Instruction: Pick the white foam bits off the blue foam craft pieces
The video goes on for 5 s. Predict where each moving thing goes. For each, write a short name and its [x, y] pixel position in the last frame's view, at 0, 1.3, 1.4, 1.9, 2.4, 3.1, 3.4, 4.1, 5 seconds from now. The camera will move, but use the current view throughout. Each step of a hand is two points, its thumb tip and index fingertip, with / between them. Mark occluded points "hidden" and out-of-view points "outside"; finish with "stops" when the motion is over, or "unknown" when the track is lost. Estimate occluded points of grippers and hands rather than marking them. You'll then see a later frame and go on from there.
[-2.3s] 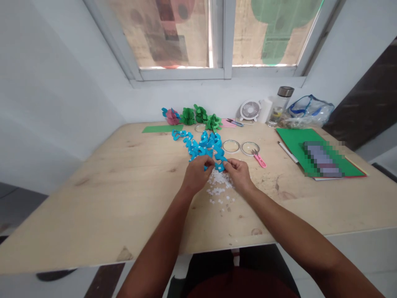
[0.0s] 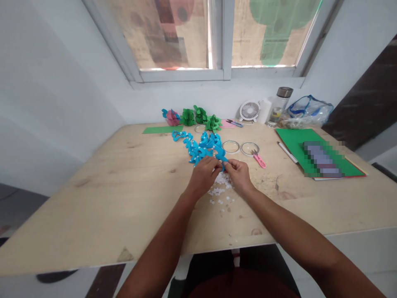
left hand: [220, 168]/[221, 171] [220, 165]/[221, 168] [220, 165]/[221, 167] [219, 165]/[222, 168] [218, 166]/[221, 166] [221, 165]/[222, 168] [220, 166]/[220, 171] [220, 168]/[220, 173] [214, 168]/[211, 174]

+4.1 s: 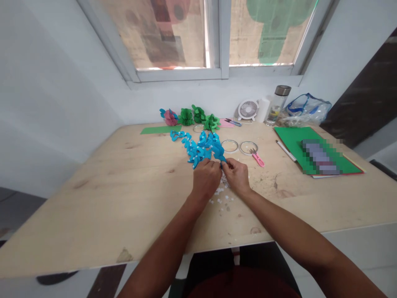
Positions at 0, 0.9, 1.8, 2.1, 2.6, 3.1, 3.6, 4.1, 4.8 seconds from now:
curved blue foam craft piece: [219, 153] [221, 157] [216, 168] [219, 171] [216, 179] [216, 179] [219, 174] stops
left hand: [219, 167]/[219, 173] [212, 167]/[210, 174] [217, 164]/[212, 154] [219, 164]/[217, 157] [214, 162]/[212, 164] [217, 162]/[215, 164] [216, 163]/[218, 164] [217, 164]/[218, 168] [216, 163]/[217, 169]
right hand: [222, 163]/[220, 165] [224, 160]/[222, 166] [219, 164]/[217, 166] [219, 164]/[218, 166] [215, 169]/[215, 173] [215, 168]/[214, 172] [219, 165]/[219, 170] [220, 166]/[220, 170] [220, 168]/[220, 173]

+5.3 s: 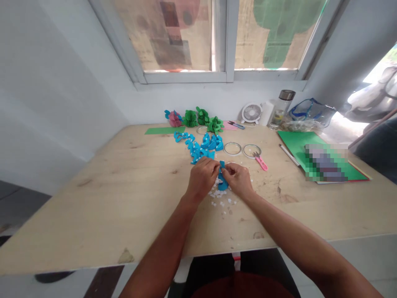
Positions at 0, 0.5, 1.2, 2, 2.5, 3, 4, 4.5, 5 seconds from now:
blue foam arc with white bits: hidden hidden hidden hidden hidden hidden hidden [203, 163] [195, 154]
left hand: [219, 166]/[220, 168] [218, 166]/[219, 168] [217, 166]/[219, 169] [219, 167]/[220, 173] [217, 167]/[220, 170] [213, 168]/[213, 169] [209, 168]/[205, 171] [199, 163]/[201, 162] [190, 155]/[193, 154]
right hand: [223, 171]/[222, 174] [223, 171]/[222, 175] [222, 171]/[221, 176] [224, 170]/[224, 176] [223, 170]/[222, 174] [222, 166]/[221, 170] stops

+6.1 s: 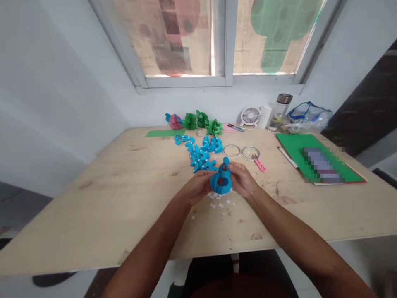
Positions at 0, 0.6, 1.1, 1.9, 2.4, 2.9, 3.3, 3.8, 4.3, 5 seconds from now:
blue foam arc with white bits: [215, 182] [214, 174] [221, 179] stops
left hand: [219, 172]/[223, 174] [210, 173]/[210, 174] [220, 181]/[217, 180] [219, 178]/[217, 179] [219, 178]/[217, 177] [220, 178]/[217, 177] [221, 177]/[216, 177] [217, 174]/[214, 172] stops
right hand: [227, 166]/[225, 168] [226, 166]/[224, 167] [221, 169]/[220, 171] stops

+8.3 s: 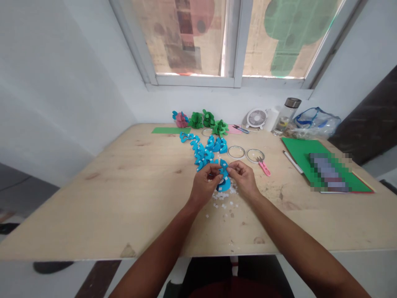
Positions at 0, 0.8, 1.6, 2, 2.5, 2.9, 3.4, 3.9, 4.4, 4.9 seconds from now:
right hand: [227, 169]/[229, 170] [227, 169]/[229, 171] [227, 170]/[229, 170] [228, 170]/[229, 171] [227, 170]/[229, 170] [228, 170]/[227, 163] [228, 171]/[224, 163] [229, 169]/[224, 165] [228, 171]/[224, 165] [229, 168]/[228, 161]

